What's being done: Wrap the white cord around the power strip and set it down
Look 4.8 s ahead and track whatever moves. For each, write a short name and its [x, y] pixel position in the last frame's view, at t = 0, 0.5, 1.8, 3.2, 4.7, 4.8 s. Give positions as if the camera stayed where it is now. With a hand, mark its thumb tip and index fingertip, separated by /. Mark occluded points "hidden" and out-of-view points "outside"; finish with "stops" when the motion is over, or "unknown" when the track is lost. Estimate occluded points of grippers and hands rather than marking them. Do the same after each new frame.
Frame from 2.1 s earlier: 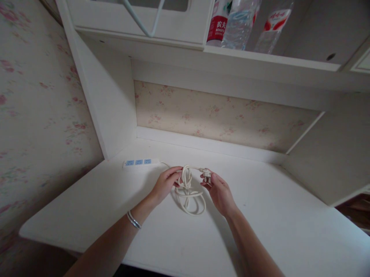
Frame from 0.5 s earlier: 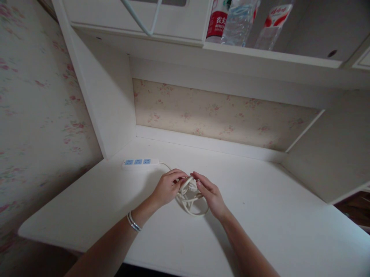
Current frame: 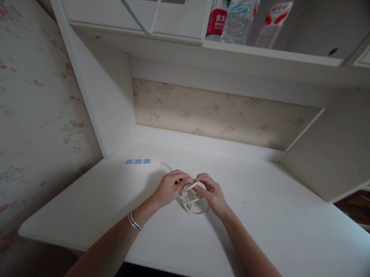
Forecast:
left hand: [188, 180]/[192, 180] [174, 164]/[174, 164] [174, 165]/[167, 161] [173, 165]/[162, 166] [186, 177]/[178, 172] [186, 178]/[178, 165]
right hand: [196, 186]/[195, 183] [204, 177]/[205, 177] [199, 180]/[196, 180] [198, 183]/[199, 178] [196, 188]/[196, 183] [196, 186]/[195, 183]

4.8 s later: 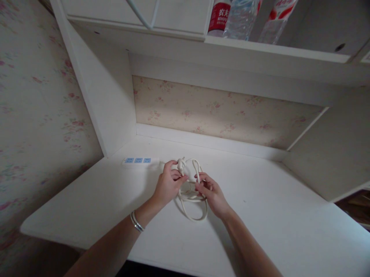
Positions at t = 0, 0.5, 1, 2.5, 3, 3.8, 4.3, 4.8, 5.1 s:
left hand: [187, 177]/[179, 164] [186, 178]/[184, 161] [184, 181]/[190, 170] [190, 178]/[190, 174] [188, 175]/[186, 167] [188, 176]/[182, 159] [171, 161]/[178, 159] [192, 182]/[195, 181] [192, 181]/[195, 177]
right hand: [197, 184]/[196, 181] [200, 179]/[199, 180] [192, 185]/[190, 184] [209, 172]/[202, 175] [232, 167]/[233, 167] [263, 175]/[262, 174] [235, 169]/[232, 168] [256, 174]/[252, 173] [236, 166]/[234, 169]

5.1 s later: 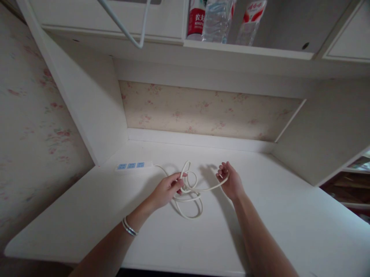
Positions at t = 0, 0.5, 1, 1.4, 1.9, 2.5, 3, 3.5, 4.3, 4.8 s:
white power strip with cord: [184, 190] [183, 188] [184, 189] [185, 185] [179, 177] [174, 177] [173, 180] [175, 179] [187, 181] [187, 182]
left hand: [184, 181]/[187, 177] [180, 174]/[182, 173] [179, 175]/[179, 179] [192, 198]/[190, 200] [173, 172]/[167, 183] [158, 160]/[152, 174] [161, 161]/[155, 175] [171, 170]/[166, 180] [191, 187]/[191, 179] [170, 178]/[177, 176]
right hand: [226, 162]/[225, 165] [199, 181]/[193, 179] [242, 161]/[241, 160] [245, 161]/[240, 159] [268, 160]/[264, 160] [228, 162]/[231, 166] [212, 154]/[212, 156] [186, 180]/[184, 176] [191, 179]/[187, 181] [196, 174]/[191, 178]

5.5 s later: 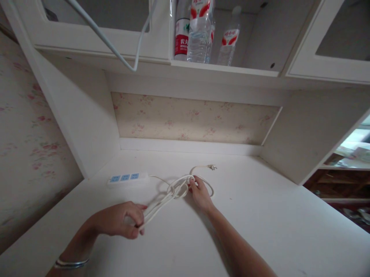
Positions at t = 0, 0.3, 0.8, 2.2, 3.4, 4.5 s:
white power strip with cord: [173, 191] [175, 192] [181, 184] [178, 183] [181, 186] [181, 185]
left hand: [143, 232]/[139, 239] [171, 213]/[170, 227] [186, 197]/[191, 186] [148, 181]/[157, 173] [153, 152]/[153, 155] [119, 142]/[122, 147]
right hand: [191, 179]/[188, 180] [189, 181]/[186, 183] [189, 181]/[185, 179] [202, 176]/[200, 183] stops

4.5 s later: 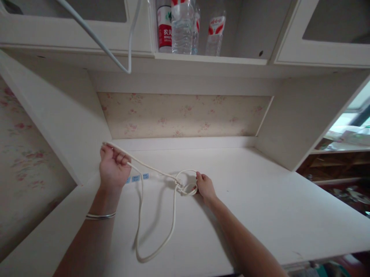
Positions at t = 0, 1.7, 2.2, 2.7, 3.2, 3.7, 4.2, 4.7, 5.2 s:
white power strip with cord: [176, 183] [188, 177] [190, 176] [182, 176] [190, 177] [192, 181] [186, 173] [182, 172] [176, 176]
left hand: [108, 145]/[110, 150] [138, 155]/[140, 157] [166, 171]/[168, 158] [203, 191]/[208, 185] [189, 163]/[188, 167] [161, 148]/[150, 166] [173, 171]/[167, 183] [193, 189]/[190, 194] [181, 182]/[185, 184]
right hand: [197, 172]/[195, 179] [213, 167]/[208, 170] [214, 167]/[210, 170] [210, 167]/[206, 171] [209, 168]/[205, 172] [212, 168]/[209, 172] [218, 166]/[215, 169] [217, 163]/[212, 166] [195, 181]/[189, 178]

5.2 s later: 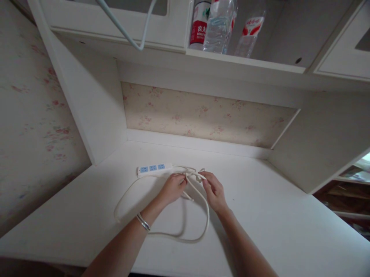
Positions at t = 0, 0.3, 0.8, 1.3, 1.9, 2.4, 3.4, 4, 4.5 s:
white power strip with cord: [185, 174] [180, 172] [182, 176] [183, 178] [183, 180] [181, 182] [184, 182] [181, 178] [182, 181]
left hand: [188, 180]/[192, 183] [179, 173]/[185, 173] [187, 173]/[186, 180] [186, 178]/[188, 181] [180, 171]/[181, 174] [172, 167]/[174, 170] [180, 178]/[181, 181] [181, 180]/[182, 185] [174, 174]/[175, 175]
right hand: [204, 182]/[198, 178] [193, 191]/[187, 188] [190, 189]/[183, 186] [189, 180]/[184, 171] [215, 163]/[215, 159] [235, 168]/[237, 178] [244, 188]/[244, 192] [188, 194]/[190, 188] [245, 175]/[245, 187]

